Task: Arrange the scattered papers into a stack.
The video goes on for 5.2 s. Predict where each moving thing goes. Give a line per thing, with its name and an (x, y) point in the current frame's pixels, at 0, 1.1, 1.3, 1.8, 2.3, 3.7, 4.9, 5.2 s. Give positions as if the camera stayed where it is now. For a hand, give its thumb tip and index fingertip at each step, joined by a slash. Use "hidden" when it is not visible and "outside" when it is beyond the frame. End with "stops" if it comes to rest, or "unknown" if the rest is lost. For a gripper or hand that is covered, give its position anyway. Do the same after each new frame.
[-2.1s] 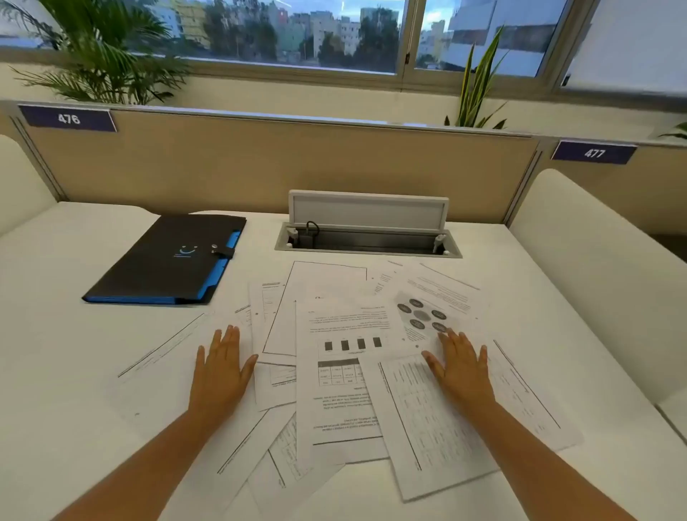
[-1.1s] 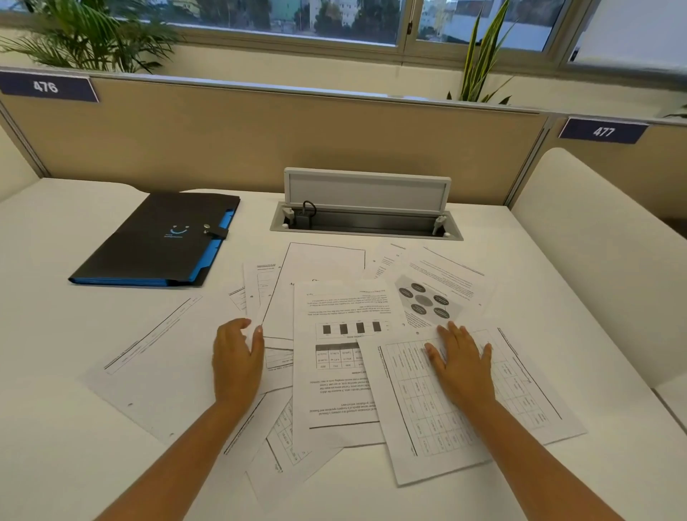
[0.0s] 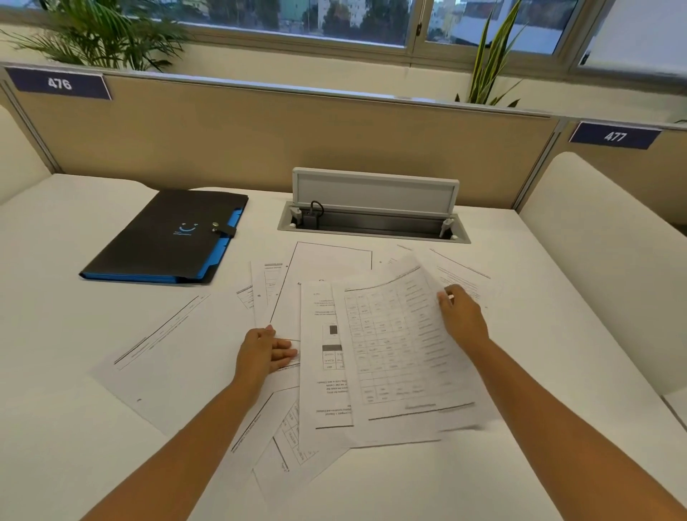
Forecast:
paper bundle with upside-down table page: (403, 346) (408, 355) (404, 345) (390, 259) (375, 274) (208, 369) (193, 374) (202, 369)
mostly blank paper sheets: (180, 354) (213, 346) (223, 344) (218, 342) (218, 342) (298, 337) (298, 318) (317, 290)
left hand: (271, 328)/(277, 331) (310, 340)/(309, 331) (316, 337)/(314, 334) (328, 269)/(334, 265) (315, 298)/(316, 287) (131, 398)/(130, 386) (116, 400)/(122, 393) (123, 382)/(125, 373)
right hand: (441, 290)/(440, 294) (447, 320)/(446, 323) (449, 308)/(446, 306) (455, 254)/(448, 254) (408, 301)/(421, 280) (303, 418)/(314, 351) (356, 331)/(350, 332) (366, 313)/(358, 312)

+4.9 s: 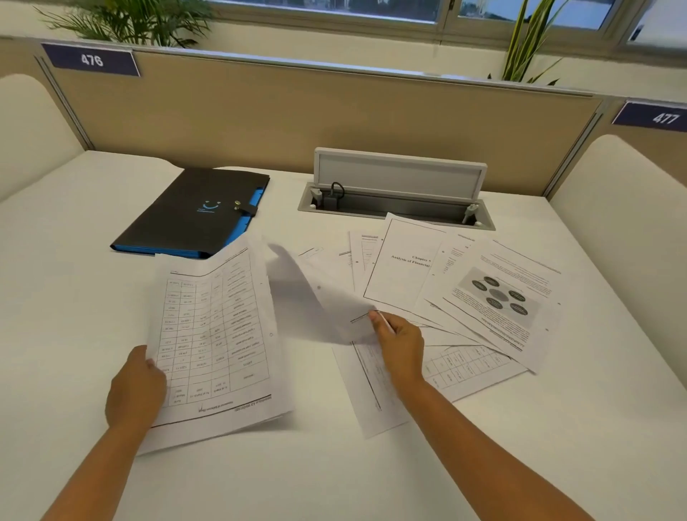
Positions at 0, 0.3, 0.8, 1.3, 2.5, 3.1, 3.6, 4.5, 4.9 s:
mostly blank paper sheets: (317, 295) (336, 268) (353, 206) (317, 323) (359, 358) (361, 357) (360, 357) (337, 436) hidden
paper sheet with oval diagram: (500, 295) (500, 295) (500, 295) (500, 295) (492, 300) (489, 303) (528, 326) (368, 346) (363, 329)
left hand: (144, 364)/(149, 358) (150, 348)/(152, 340) (214, 311)/(197, 301) (283, 310)/(295, 311) (309, 342)/(296, 322) (310, 343)/(298, 323) (309, 343)/(299, 323) (311, 335)/(295, 321) (307, 323)/(309, 303)
right hand: (373, 312)/(367, 313) (385, 294)/(376, 293) (411, 250)/(404, 241) (341, 363)/(341, 338) (470, 349)/(475, 343) (479, 333)/(479, 323) (471, 343)/(495, 360) (334, 416)/(336, 410) (418, 332)/(443, 298)

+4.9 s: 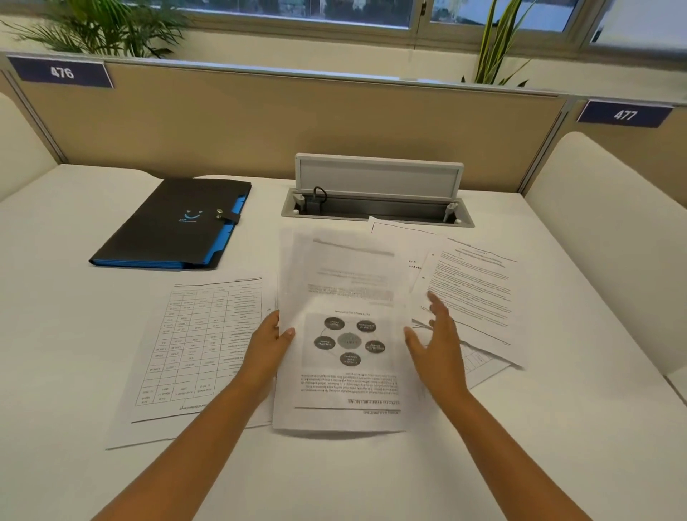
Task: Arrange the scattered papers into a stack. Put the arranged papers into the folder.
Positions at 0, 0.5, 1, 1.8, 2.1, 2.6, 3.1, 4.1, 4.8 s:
paper sheet with oval diagram: (347, 328) (362, 267) (327, 276) (232, 347) (244, 344) (251, 348) (227, 247) (252, 336) (226, 345)
left hand: (294, 327)/(296, 307) (302, 285)/(304, 269) (261, 311)/(262, 297) (147, 356)/(130, 353) (191, 351)/(169, 337) (208, 333)/(203, 346) (189, 280)/(175, 258) (193, 353)/(179, 334) (162, 360)/(146, 337)
right hand: (403, 329)/(426, 294) (404, 301)/(423, 277) (383, 314)/(387, 287) (289, 352)/(295, 340) (304, 352)/(308, 333) (309, 356)/(315, 327) (313, 297)/(308, 286) (296, 365)/(300, 337) (333, 335)/(348, 303)

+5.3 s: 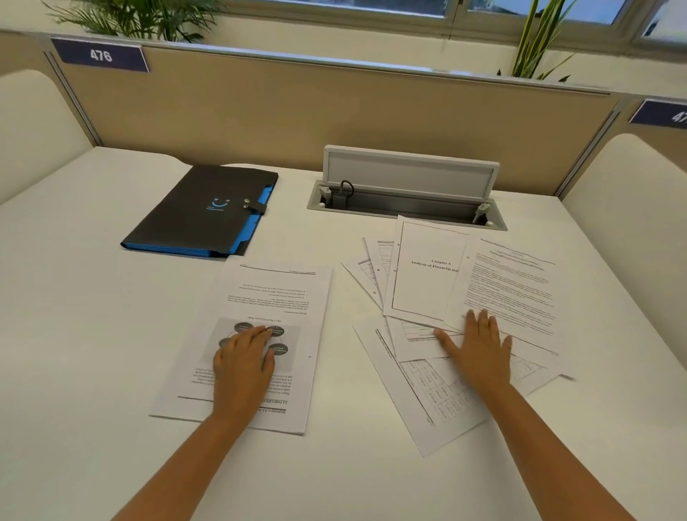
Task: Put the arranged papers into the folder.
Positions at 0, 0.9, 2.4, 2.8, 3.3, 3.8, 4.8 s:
paper bundle with text page: (510, 299) (444, 309) (381, 313) (398, 286) (408, 260) (416, 261) (263, 334)
left hand: (269, 353)/(267, 333) (306, 316)/(321, 333) (325, 346)/(323, 333) (329, 328)/(330, 317) (342, 294)/(332, 267) (345, 301)/(338, 283) (180, 333)/(182, 328)
right hand: (439, 330)/(475, 310) (422, 353)/(426, 370) (397, 340)/(412, 320) (440, 317)/(464, 311) (448, 285)/(462, 268) (436, 301)/(443, 282) (305, 350)/(341, 320)

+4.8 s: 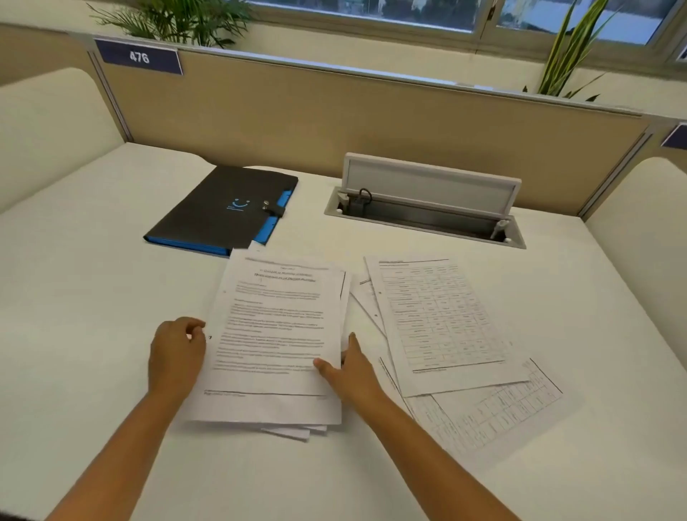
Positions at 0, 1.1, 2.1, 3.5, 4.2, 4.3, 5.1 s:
paper bundle with text page: (274, 335) (279, 246) (299, 266) (276, 334) stops
paper bundle with data tables: (440, 320) (440, 320) (440, 320) (440, 320) (446, 312) stops
left hand: (194, 328)/(196, 323) (223, 281)/(232, 268) (260, 262)/(242, 234) (220, 343)/(201, 325) (327, 352)/(338, 332) (328, 356)/(340, 338) (364, 370)/(372, 349)
right hand: (314, 355)/(352, 327) (345, 285)/(345, 276) (323, 282)/(342, 251) (377, 335)/(400, 305) (410, 371)/(432, 329) (413, 367)/(439, 328) (426, 367)/(454, 326)

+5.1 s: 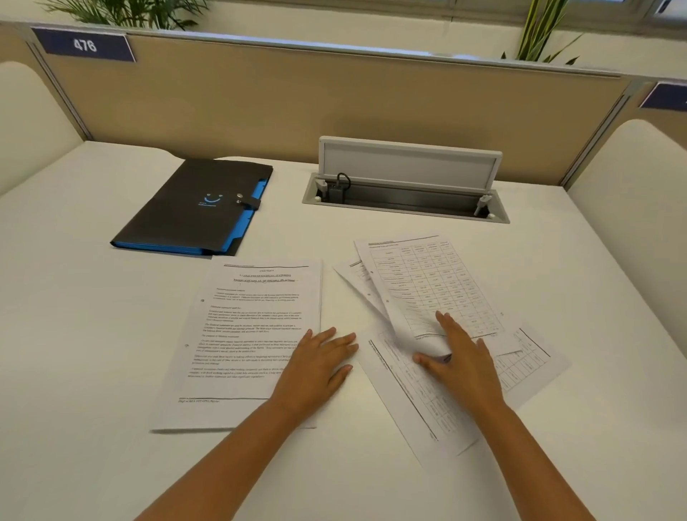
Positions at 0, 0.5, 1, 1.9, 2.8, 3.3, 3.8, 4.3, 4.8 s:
paper bundle with data tables: (429, 292) (434, 288) (435, 298) (440, 299) (438, 306) (427, 309) (433, 234) (453, 260) (444, 250)
left hand: (350, 362)/(358, 340) (348, 363)/(356, 338) (348, 362)/(355, 337) (348, 363)/(355, 337) (363, 297)/(361, 301) (392, 306)/(390, 298) (372, 261)/(378, 252) (405, 234)/(396, 215) (382, 301)/(378, 280)
right hand: (413, 354)/(439, 310) (453, 342)/(441, 311) (433, 367)/(434, 335) (433, 381)/(444, 332) (439, 378)/(431, 352) (439, 373)/(428, 359) (480, 276)/(505, 246) (496, 255)/(506, 226) (441, 319)/(452, 295)

